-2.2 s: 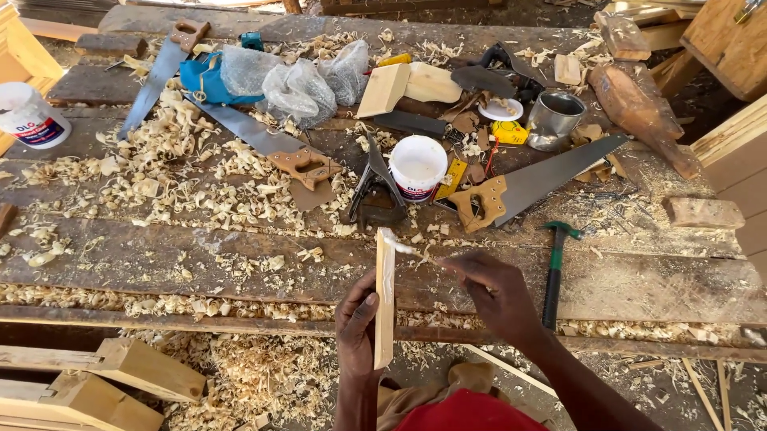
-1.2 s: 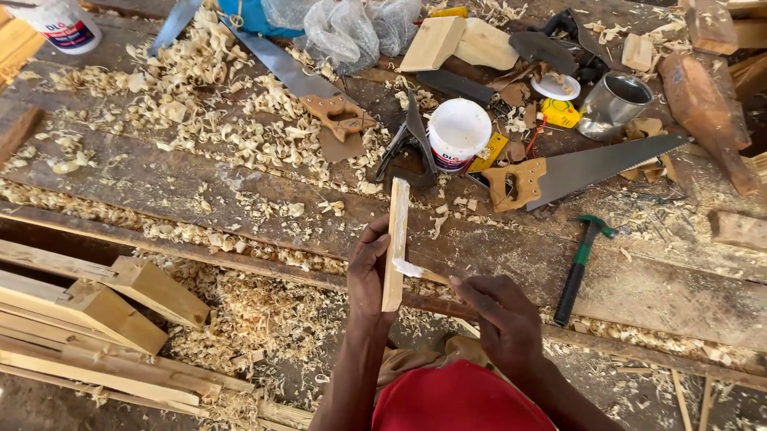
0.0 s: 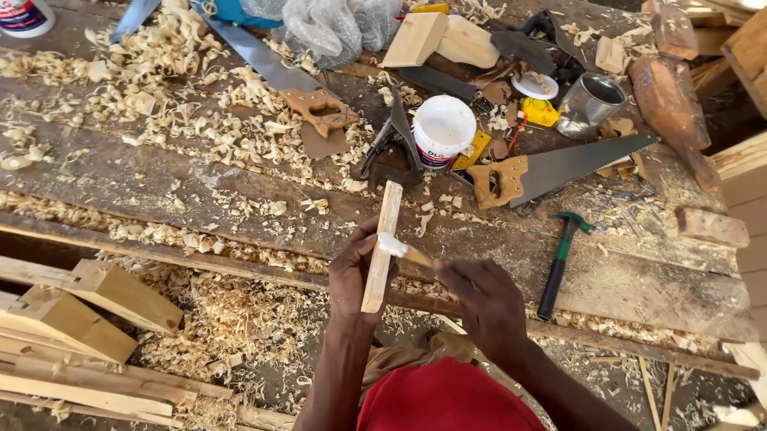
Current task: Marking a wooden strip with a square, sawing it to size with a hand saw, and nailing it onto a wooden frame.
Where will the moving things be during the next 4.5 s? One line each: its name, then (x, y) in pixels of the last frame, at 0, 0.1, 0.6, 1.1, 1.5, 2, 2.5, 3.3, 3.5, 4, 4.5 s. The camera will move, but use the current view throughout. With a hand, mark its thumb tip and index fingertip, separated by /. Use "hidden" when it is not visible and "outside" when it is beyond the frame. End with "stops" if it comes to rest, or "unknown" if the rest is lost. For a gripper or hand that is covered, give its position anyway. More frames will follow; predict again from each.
short wooden strip: (381, 248) (379, 246) (387, 248) (388, 256) (382, 259) (369, 253) (349, 258) (296, 281) (294, 270) (368, 276) (540, 381)
green claw hammer: (560, 256) (560, 256) (560, 256) (560, 256) (560, 256) (560, 256) (560, 256) (560, 256) (571, 235) (574, 285) outside
wooden glue spreader stick: (415, 255) (414, 274) (413, 276) (424, 244) (422, 279) (400, 314) (409, 270) (450, 136) stops
left hand: (376, 241)/(385, 220) (371, 238)/(381, 218) (379, 241)/(388, 219) (382, 245)/(393, 229) (373, 249)/(385, 229) (358, 246)/(367, 224) (340, 249)/(351, 230) (325, 256)/(331, 254) (322, 248)/(328, 250) (369, 277)/(366, 276) (546, 375)/(524, 370)
right hand: (457, 284)/(442, 264) (442, 306)/(437, 284) (456, 307)/(435, 282) (460, 273)/(450, 255) (464, 299)/(446, 279) (442, 336)/(420, 317) (459, 298)/(439, 265) (486, 204)/(480, 195) (527, 238)/(547, 233) (558, 295)/(567, 312) outside

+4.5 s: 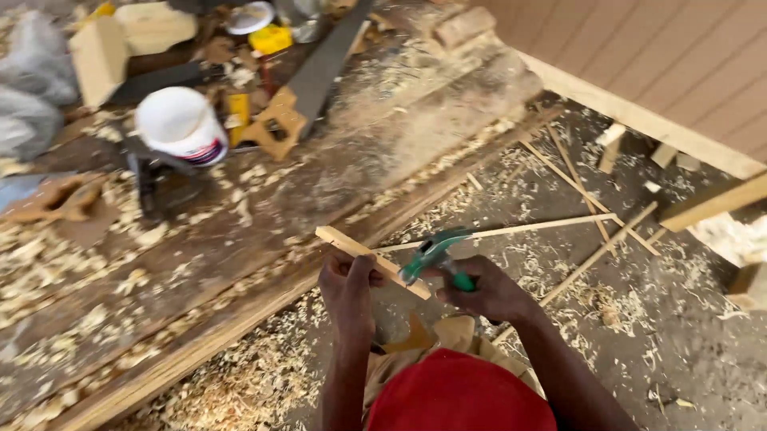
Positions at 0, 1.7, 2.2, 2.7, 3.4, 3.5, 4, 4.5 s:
short wooden strip: (374, 261) outside outside outside outside outside outside outside
green claw hammer: (446, 266) outside outside outside outside outside outside outside
left hand: (371, 255)/(362, 263) outside unknown
right hand: (439, 295)/(448, 301) outside outside outside outside outside outside outside

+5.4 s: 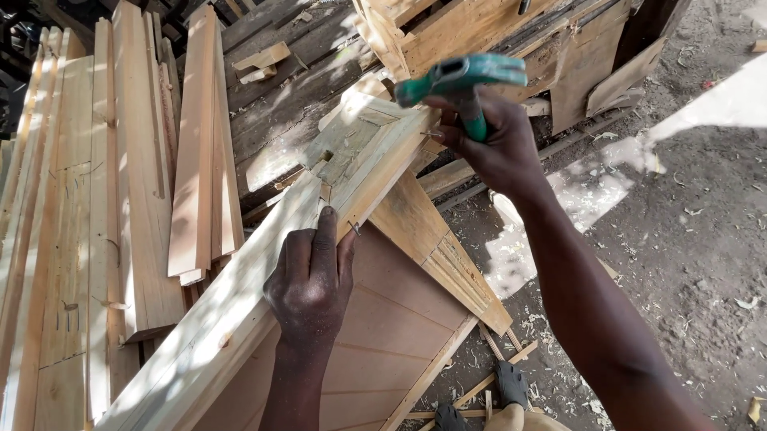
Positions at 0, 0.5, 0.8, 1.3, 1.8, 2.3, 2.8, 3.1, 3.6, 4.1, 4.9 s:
green claw hammer: (470, 110) (473, 104) (480, 102) (506, 202) (504, 203) (497, 205) (506, 219) (516, 218) (514, 218) (476, 201) (502, 213)
left hand: (350, 227)/(329, 215) (349, 226)/(329, 212) (350, 229)/(331, 209) (360, 220)/(334, 203) (371, 218)/(347, 203) (368, 219)/(343, 204) (362, 223)/(339, 207) (364, 230)/(339, 211) (366, 224)/(338, 209) (357, 224)/(334, 208) (360, 227)/(334, 211)
right hand: (433, 131)/(434, 120) (431, 120)/(426, 101) (439, 120)/(441, 90) (489, 238)/(517, 185) (497, 244)/(512, 192) (480, 245)/(515, 202) (482, 258)/(529, 225) (491, 259)/(535, 221) (491, 254)/(535, 216) (477, 250)/(499, 203) (485, 258)/(514, 214)

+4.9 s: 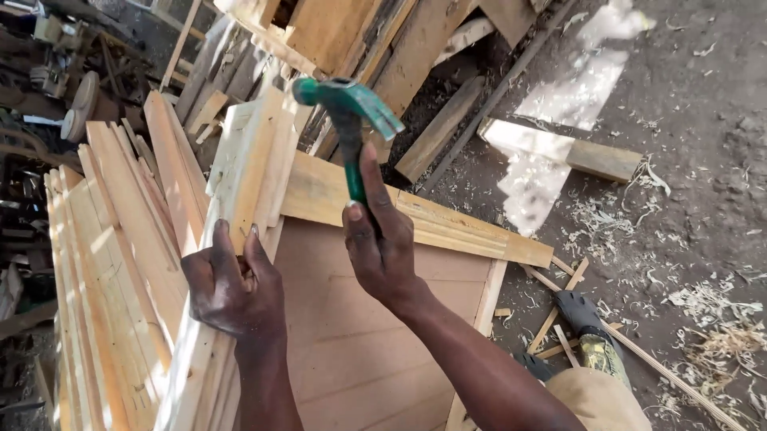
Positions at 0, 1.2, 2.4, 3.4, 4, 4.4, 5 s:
short wooden strip: (255, 170) (256, 174) (256, 177) (256, 176) (239, 199) (243, 192) (241, 201)
green claw hammer: (354, 165) (325, 160) (340, 173) (408, 229) (238, 62) (237, 85) (241, 95)
left hand: (247, 233)/(221, 228) (249, 233)/(224, 228) (249, 234)/(223, 229) (251, 232)/(221, 234) (231, 260)/(211, 250) (218, 259)/(212, 246) (222, 254)/(211, 249)
right hand: (360, 213)/(366, 162) (344, 201)/(343, 154) (336, 203)/(337, 160) (405, 245)/(406, 204) (295, 77)/(218, 39) (264, 87)/(208, 75) (266, 87)/(195, 65)

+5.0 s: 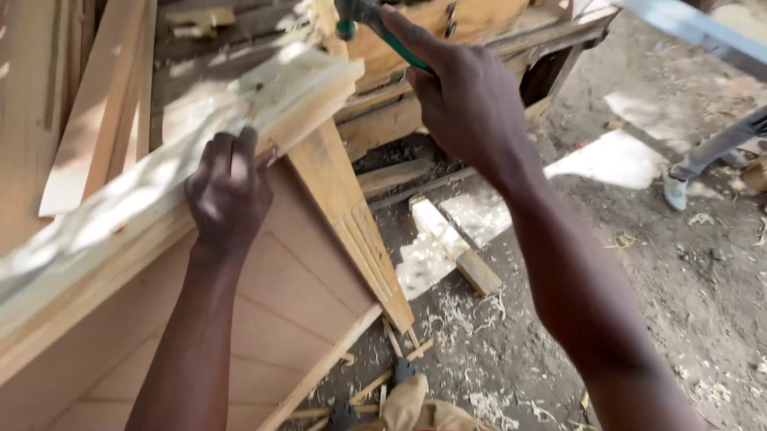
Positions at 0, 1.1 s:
green claw hammer: (405, 50) (427, 154)
right hand: (425, 59)/(397, 10) (448, 140)/(426, 136)

